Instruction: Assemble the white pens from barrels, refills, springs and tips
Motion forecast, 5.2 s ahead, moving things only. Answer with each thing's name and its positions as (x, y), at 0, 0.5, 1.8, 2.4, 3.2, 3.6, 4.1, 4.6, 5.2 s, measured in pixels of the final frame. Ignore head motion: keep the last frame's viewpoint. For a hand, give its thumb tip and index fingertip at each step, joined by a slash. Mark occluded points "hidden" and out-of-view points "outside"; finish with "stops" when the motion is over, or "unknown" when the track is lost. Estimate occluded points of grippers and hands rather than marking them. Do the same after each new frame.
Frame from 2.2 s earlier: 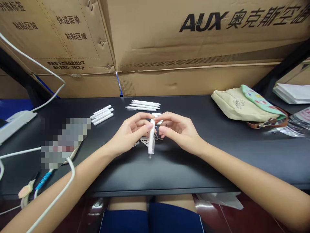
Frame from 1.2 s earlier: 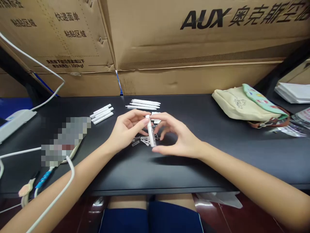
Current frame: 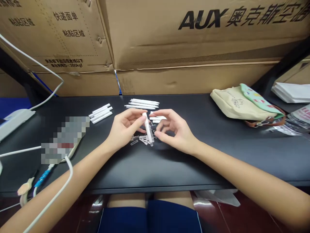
white pen barrel with clear clip: (149, 129) (152, 137) (125, 107) (153, 138) (150, 132) (126, 109) (146, 123) (156, 119) (158, 119)
left hand: (144, 116)/(144, 112) (154, 129)/(154, 123) (126, 107)/(126, 107) (153, 124)/(153, 120) (152, 123)/(151, 117) (124, 106)/(123, 106) (144, 113)/(141, 110) (147, 119)/(145, 120) (148, 122)/(151, 121)
right hand: (155, 133)/(154, 117) (170, 111)/(172, 108) (168, 115)/(167, 112) (167, 116)/(167, 112) (164, 118)/(163, 116) (162, 120)/(161, 118) (152, 134)/(152, 128) (158, 121)/(159, 117) (160, 120)/(161, 118)

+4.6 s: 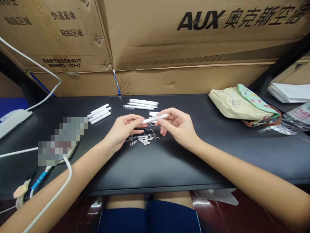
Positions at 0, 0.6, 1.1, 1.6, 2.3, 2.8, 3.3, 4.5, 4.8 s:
white pen barrel with clear clip: (155, 119) (158, 119) (158, 124) (161, 126) (162, 126) (162, 124) (162, 123) (167, 118) (166, 117)
left hand: (146, 119)/(145, 120) (148, 122)/(150, 122) (149, 124)/(152, 124) (157, 130)/(158, 134) (157, 129)/(159, 133) (157, 130)/(163, 133) (160, 130)/(164, 135) (162, 136)/(163, 136) (161, 131)/(157, 131)
right hand: (157, 121)/(158, 118) (160, 120)/(161, 118) (160, 127)/(159, 124) (160, 125)/(163, 125) (161, 126)/(163, 128) (162, 121)/(163, 123) (161, 123)/(162, 108) (170, 108)/(172, 104) (169, 108)/(173, 104)

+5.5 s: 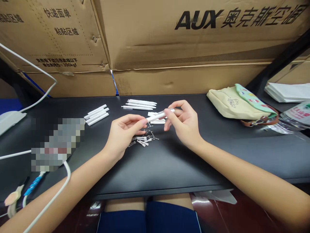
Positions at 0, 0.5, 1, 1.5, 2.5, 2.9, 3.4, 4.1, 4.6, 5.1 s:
white pen barrel with clear clip: (159, 116) (147, 119) (146, 121) (147, 126) (152, 127) stops
left hand: (149, 121)/(146, 121) (141, 116)/(136, 114) (141, 115)/(138, 112) (142, 116)/(143, 117) (153, 127)/(151, 115) stops
right hand: (164, 110)/(171, 111) (155, 122)/(161, 122) (153, 128)/(158, 127) (150, 137)/(155, 134) (151, 134)/(157, 131) (151, 132)/(157, 129) (152, 131)/(157, 128) (150, 138)/(156, 129) (150, 140)/(156, 131) (149, 138)/(162, 138)

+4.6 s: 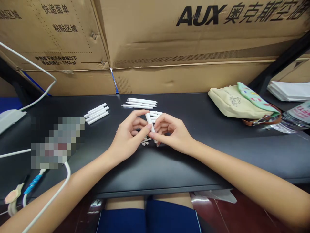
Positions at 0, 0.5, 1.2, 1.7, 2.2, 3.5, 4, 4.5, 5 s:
white pen barrel with clear clip: (152, 126) (152, 126) (133, 121) (136, 120) (136, 120) (118, 115) (124, 119) (148, 138) (148, 142)
black ink refill: hidden hidden hidden hidden hidden hidden (149, 106) (167, 111) (160, 122)
left hand: (153, 127)/(151, 115) (153, 126)/(151, 113) (136, 114)/(136, 107) (138, 113)/(135, 107) (140, 113)/(138, 111) (118, 107)/(120, 106) (126, 113)/(129, 112) (157, 133)/(157, 132) (157, 136)/(158, 135)
right hand: (149, 139)/(156, 130) (149, 137)/(162, 137) (159, 116)/(164, 119) (162, 119)/(161, 119) (160, 122)/(160, 123) (138, 133)/(134, 133) (152, 106)/(156, 104) (170, 100)/(170, 107) (157, 120)/(160, 124)

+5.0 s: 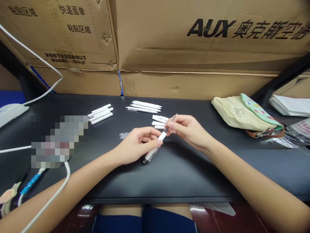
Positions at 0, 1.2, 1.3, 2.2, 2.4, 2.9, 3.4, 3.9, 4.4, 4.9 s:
white pen barrel with clear clip: (155, 147) (147, 132) (147, 132) (154, 146) (154, 149) (155, 155) stops
black ink refill: (168, 127) (152, 108) (152, 107) (164, 122) (167, 126) (169, 134) (169, 130) stops
small metal spring: hidden hidden (165, 153) hidden hidden (174, 125) (174, 118) (175, 119) (174, 121) (173, 123)
left hand: (165, 141)/(165, 140) (156, 126)/(152, 124) (156, 126)/(152, 124) (162, 139)/(163, 131) (164, 143)/(165, 137) (166, 150)/(167, 141) stops
right hand: (166, 125)/(167, 129) (161, 157)/(162, 150) (164, 160)/(164, 154) (175, 146)/(167, 147) (173, 141)/(167, 142) (171, 122)/(176, 119) (175, 117)/(177, 116) (176, 116)/(179, 114) (175, 118)/(178, 117) (174, 120)/(176, 118)

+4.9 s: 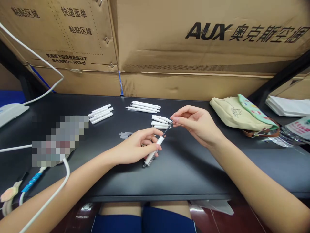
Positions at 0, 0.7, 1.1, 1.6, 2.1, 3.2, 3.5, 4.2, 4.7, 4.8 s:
white pen barrel with clear clip: (154, 151) (153, 154) (154, 152) (153, 143) (153, 144) (155, 152) (154, 150) (151, 148) stops
black ink refill: (167, 130) (168, 137) (168, 133) (163, 121) (165, 122) (171, 140) (171, 137) (164, 128) stops
small metal spring: (172, 122) (176, 128) (173, 120) (169, 112) (170, 113) (178, 134) (178, 131) (170, 120) hidden hidden
white tapered pen tip: hidden hidden hidden hidden hidden hidden hidden (172, 110) (173, 116) (174, 116)
left hand: (165, 146)/(165, 140) (163, 151)/(166, 144) (164, 148)/(166, 141) (162, 138)/(162, 129) (162, 139)/(163, 132) (160, 153)/(169, 147) (159, 150)/(167, 144) (157, 145)/(160, 139) stops
right hand: (173, 119)/(176, 118) (170, 135)/(173, 129) (168, 129)/(171, 125) (165, 125)/(164, 122) (164, 128)/(162, 129) (160, 135)/(160, 136) (161, 132)/(161, 133) (178, 108)/(175, 110) (176, 108)/(177, 114) (177, 107)/(177, 113)

